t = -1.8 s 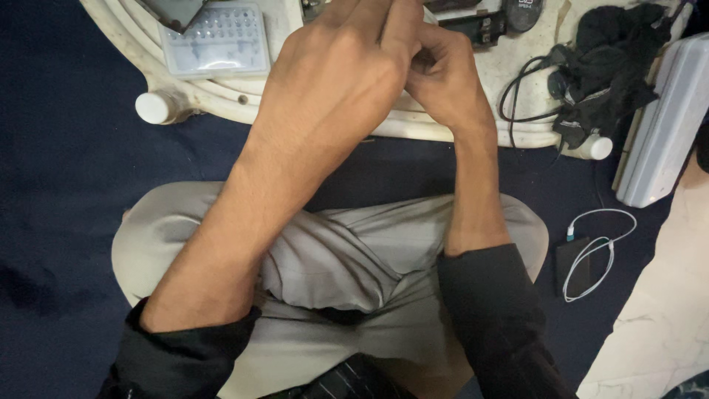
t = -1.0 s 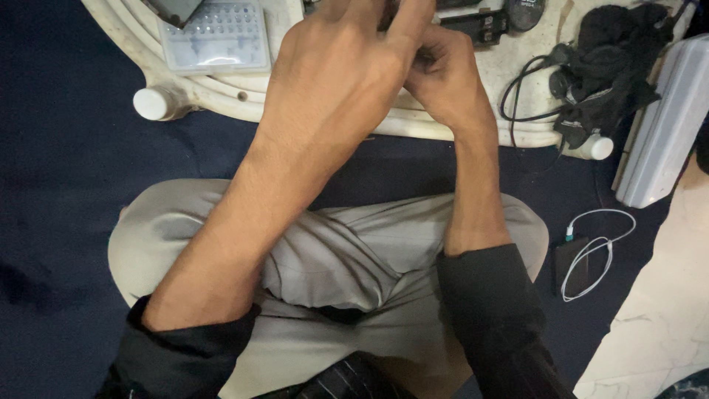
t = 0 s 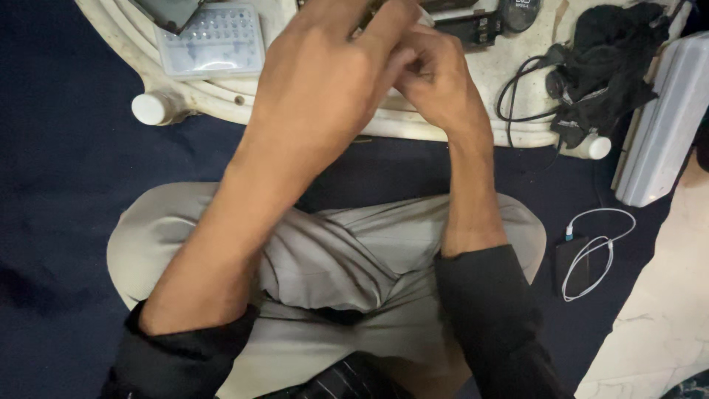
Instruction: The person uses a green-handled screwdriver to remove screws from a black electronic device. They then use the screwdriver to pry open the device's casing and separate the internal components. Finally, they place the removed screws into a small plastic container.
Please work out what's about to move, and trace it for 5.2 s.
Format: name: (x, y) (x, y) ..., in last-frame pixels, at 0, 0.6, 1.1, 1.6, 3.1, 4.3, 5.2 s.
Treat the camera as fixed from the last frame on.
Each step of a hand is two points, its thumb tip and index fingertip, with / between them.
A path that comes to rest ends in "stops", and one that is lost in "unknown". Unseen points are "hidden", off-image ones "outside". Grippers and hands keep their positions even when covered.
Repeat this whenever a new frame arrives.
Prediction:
left hand: (393, 56)/(402, 13) (393, 42)/(394, 0) (407, 51)/(393, 25) (404, 41)/(390, 15) (400, 55)/(392, 21) (359, 43)/outside (394, 50)/(387, 25)
right hand: (385, 66)/(387, 58) (375, 68)/(380, 63) (381, 58)/(380, 36) (379, 63)/(385, 60) (377, 56)/(382, 38) (374, 70)/(378, 66) (377, 74)/(378, 72)

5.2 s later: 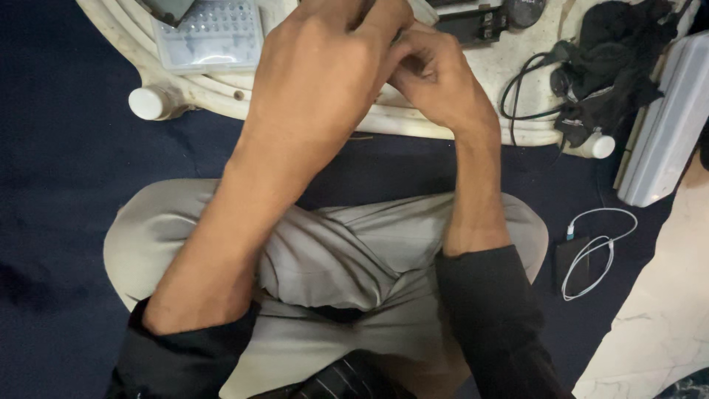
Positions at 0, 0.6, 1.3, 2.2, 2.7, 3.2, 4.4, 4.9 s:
green-handled screwdriver: hidden hidden (394, 8) (459, 33) (415, 62) (408, 43) (418, 66) (427, 68)
small metal screwdriver bit: hidden hidden hidden (382, 8) (365, 1) hidden hidden hidden
left hand: (400, 44)/(393, 18) (404, 32)/outside outside/(331, 18) (366, 5)/outside outside outside (377, 1)/(379, 1) (383, 11)/(387, 6)
right hand: (380, 69)/(381, 67) (379, 68)/(388, 70) (381, 44)/(380, 17) (433, 28)/(429, 5) (406, 104)/(403, 30) (402, 52)/(399, 39) (395, 54)/(408, 39) (397, 54)/(403, 18)

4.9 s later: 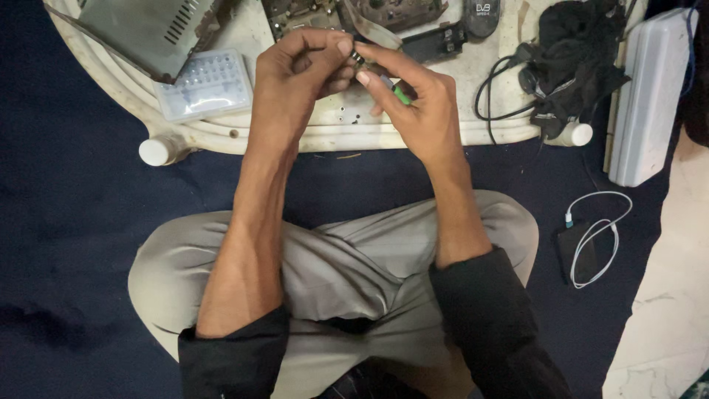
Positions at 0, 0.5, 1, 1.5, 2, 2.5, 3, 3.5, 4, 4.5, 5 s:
green-handled screwdriver: (390, 86) (389, 89) (381, 103) (391, 87) (391, 93) (364, 115) (343, 111) (329, 101) (351, 110) stops
small clear plastic bit case: (204, 85) (204, 85) (204, 85) (204, 85) (204, 85) (204, 85) (253, 60) (248, 68) (270, 74) (258, 81) (256, 80)
left hand: (342, 45)/(346, 39) (319, 26)/(333, 23) (342, 58)/(342, 43) (342, 54)/(340, 50) (327, 51)/(331, 49) (298, 59)/(296, 57) (301, 78)/(242, 67) (260, 81)/(217, 75) (264, 81)/(221, 76) (301, 99)/(265, 64) (302, 79)/(278, 69)
right hand: (361, 79)/(361, 48) (358, 72)/(361, 64) (357, 69)/(357, 40) (353, 69)/(355, 53) (352, 74)/(358, 70) (324, 74)/(315, 70) (312, 85)/(309, 80) (292, 76)/(291, 77) (320, 86)/(316, 78) (318, 96)/(322, 82) (315, 109)/(325, 82)

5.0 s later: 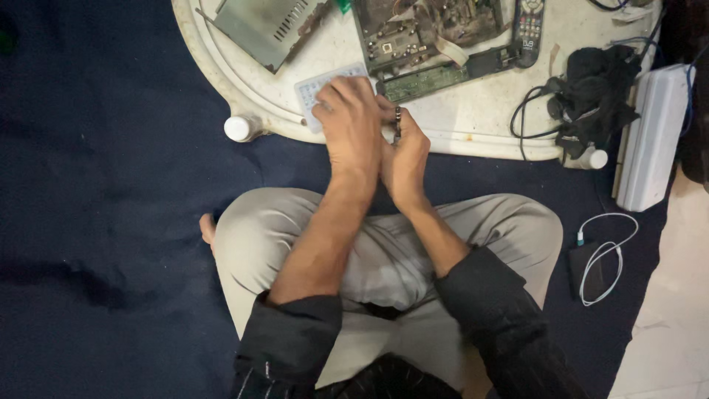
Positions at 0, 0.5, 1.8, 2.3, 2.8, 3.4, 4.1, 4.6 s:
green-handled screwdriver: (397, 133) (400, 133) (412, 118) (424, 110) (405, 124) (396, 121) (387, 119) (383, 118)
small clear plastic bit case: (330, 98) (334, 97) (348, 93) stops
left hand: (362, 102)/(344, 92) (364, 115)/(345, 87) (334, 62)/(329, 51) (382, 81)/(379, 76) (356, 71)/(353, 70) (363, 70)/(361, 69) (354, 64)/(357, 62) (359, 59)/(353, 62)
right hand: (370, 128)/(382, 106) (377, 125)/(385, 104) (376, 104)/(377, 91) (389, 96)/(397, 87) (406, 87)/(394, 74) (376, 108)/(369, 85) (377, 112)/(373, 96) (379, 111)/(372, 89)

